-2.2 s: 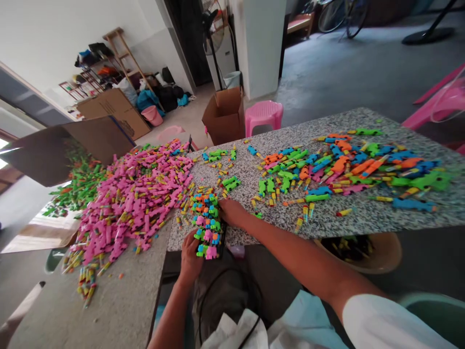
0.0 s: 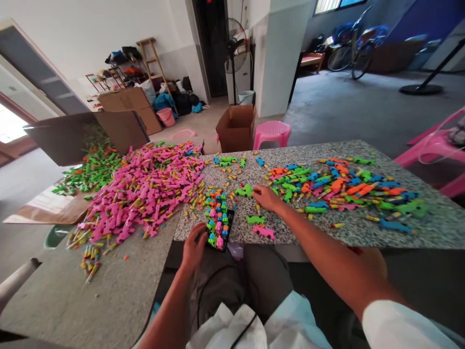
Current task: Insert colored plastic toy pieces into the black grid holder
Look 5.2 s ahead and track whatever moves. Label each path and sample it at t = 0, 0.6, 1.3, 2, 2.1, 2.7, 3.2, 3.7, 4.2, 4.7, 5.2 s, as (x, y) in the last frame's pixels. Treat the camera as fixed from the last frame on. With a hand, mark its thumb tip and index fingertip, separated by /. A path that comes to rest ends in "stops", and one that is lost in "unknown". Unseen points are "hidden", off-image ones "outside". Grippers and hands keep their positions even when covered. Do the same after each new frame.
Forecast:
green toy piece: (244, 192) (259, 256) (264, 264) (300, 241) (297, 243) (274, 270) (243, 267) (230, 265) (232, 269) (235, 276) (242, 286)
small yellow toy stem: hidden hidden hidden hidden hidden hidden hidden (252, 221) (245, 265) (245, 272) (253, 282)
left hand: (203, 235)/(205, 229) (248, 267)/(252, 246) (248, 275)/(250, 262) (271, 279)/(274, 276) (290, 292)/(295, 280) (275, 282)/(264, 253) (243, 268)/(240, 264) (233, 271)/(230, 265) (236, 279)/(242, 256) (240, 288)/(246, 264) (245, 295)/(247, 286)
right hand: (253, 194)/(252, 196) (267, 253)/(263, 253) (273, 263)/(270, 260) (311, 242)/(306, 238) (312, 245)/(306, 241) (280, 267)/(276, 267) (258, 208)/(264, 212) (251, 227)/(252, 229) (246, 271)/(240, 265) (249, 278)/(242, 273) (257, 289)/(249, 286)

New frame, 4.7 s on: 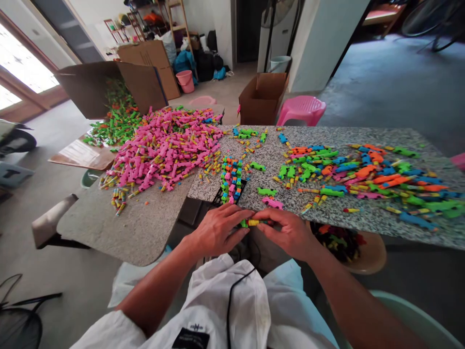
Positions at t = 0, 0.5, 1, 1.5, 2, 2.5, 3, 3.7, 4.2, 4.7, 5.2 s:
green toy piece: (243, 224) (248, 234) (243, 222) (269, 173) stops
small yellow toy stem: (254, 223) (257, 233) (256, 226) (275, 181) stops
orange toy piece: hidden hidden hidden hidden hidden (276, 149) (254, 175) (241, 178) stops
left hand: (248, 232)/(257, 216) (251, 239)/(253, 234) (236, 231)/(239, 213) (216, 202)/(216, 193) (220, 205)/(221, 197) stops
right hand: (258, 225)/(251, 222) (263, 236)/(255, 233) (266, 227)/(264, 227) (281, 178)/(284, 183) (287, 149)/(287, 151) (275, 163)/(275, 160) (243, 186)/(241, 186) (240, 188)/(241, 188) (282, 154)/(280, 154) (301, 153)/(305, 150) (305, 147)/(307, 148)

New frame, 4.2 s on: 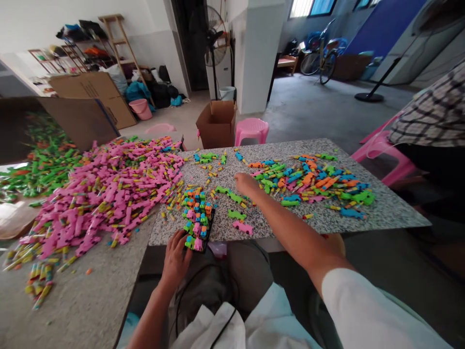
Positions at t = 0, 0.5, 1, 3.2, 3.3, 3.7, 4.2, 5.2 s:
orange toy piece: (256, 165) (256, 165) (255, 163) (209, 197) stops
right hand: (243, 177)/(241, 177) (259, 172)/(261, 168) (260, 166)/(262, 166) (207, 213)/(205, 212) unknown

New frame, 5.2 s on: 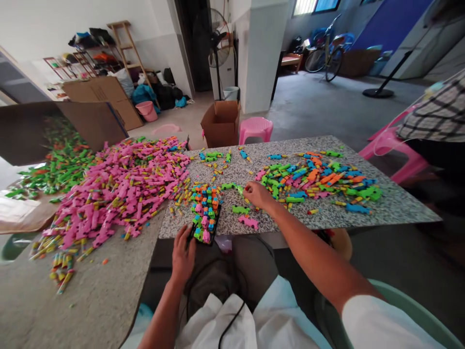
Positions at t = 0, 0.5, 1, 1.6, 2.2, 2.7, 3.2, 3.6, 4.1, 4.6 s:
pink toy piece: (248, 222) (254, 226) (254, 233) (251, 243) (253, 251) (253, 251) (253, 257) (258, 263) (247, 263) (228, 191)
small yellow toy stem: (245, 192) (265, 216) (271, 226) (264, 239) (267, 246) (267, 249) (265, 254) (271, 260) (261, 256) hidden
left hand: (191, 243)/(191, 233) (256, 235)/(259, 221) (256, 235)/(258, 226) (254, 245)/(260, 235) (257, 253)/(262, 242) (260, 256)/(262, 251) (259, 259)/(260, 260) (265, 265)/(266, 265) (252, 271)/(247, 248) (187, 244)/(187, 240)
right hand: (245, 192)/(246, 193) (266, 220)/(262, 218) (269, 229)/(267, 223) (264, 244)/(258, 239) (267, 252)/(260, 248) (265, 252)/(262, 250) (265, 258)/(263, 257) (272, 264)/(269, 263) (265, 257)/(263, 256) (223, 204)/(225, 207)

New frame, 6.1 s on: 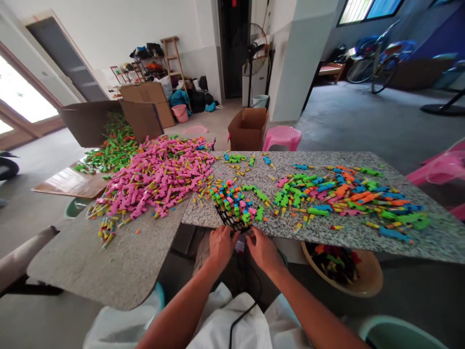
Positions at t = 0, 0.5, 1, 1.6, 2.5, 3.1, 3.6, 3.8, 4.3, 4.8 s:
black grid holder: (232, 213) (228, 215) (218, 215) (215, 214) (220, 212) stops
blue toy piece: hidden hidden hidden hidden hidden hidden (319, 179) (290, 177) (244, 210) (234, 214)
left hand: (237, 233)/(233, 233) (233, 245)/(238, 239) (195, 227)/(195, 216) (202, 227)/(203, 228) (209, 229)/(208, 229) stops
right hand: (250, 237)/(250, 228) (245, 226)/(248, 216) (240, 215)/(234, 206) (271, 185)/(272, 184) (320, 181)/(320, 177) (317, 189)/(311, 187) (315, 189)/(313, 191) (282, 189)/(282, 192) (235, 219)/(236, 224) (229, 222)/(230, 224)

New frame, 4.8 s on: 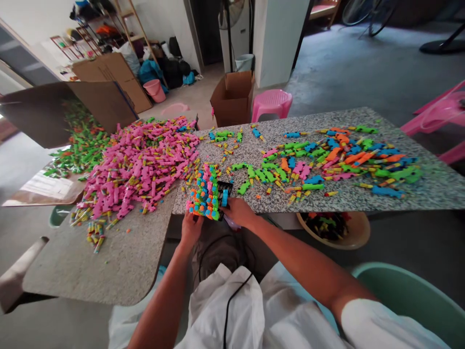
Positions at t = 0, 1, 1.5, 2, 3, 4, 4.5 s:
blue toy piece: (314, 180) (314, 180) (314, 180) (313, 172) (226, 189) (218, 191) (218, 191)
right hand: (220, 207)/(222, 208) (253, 180)/(257, 183) (326, 176)/(326, 177) (328, 174)/(325, 171) (222, 198)/(222, 201) (250, 182)/(253, 183) (279, 165)/(277, 169)

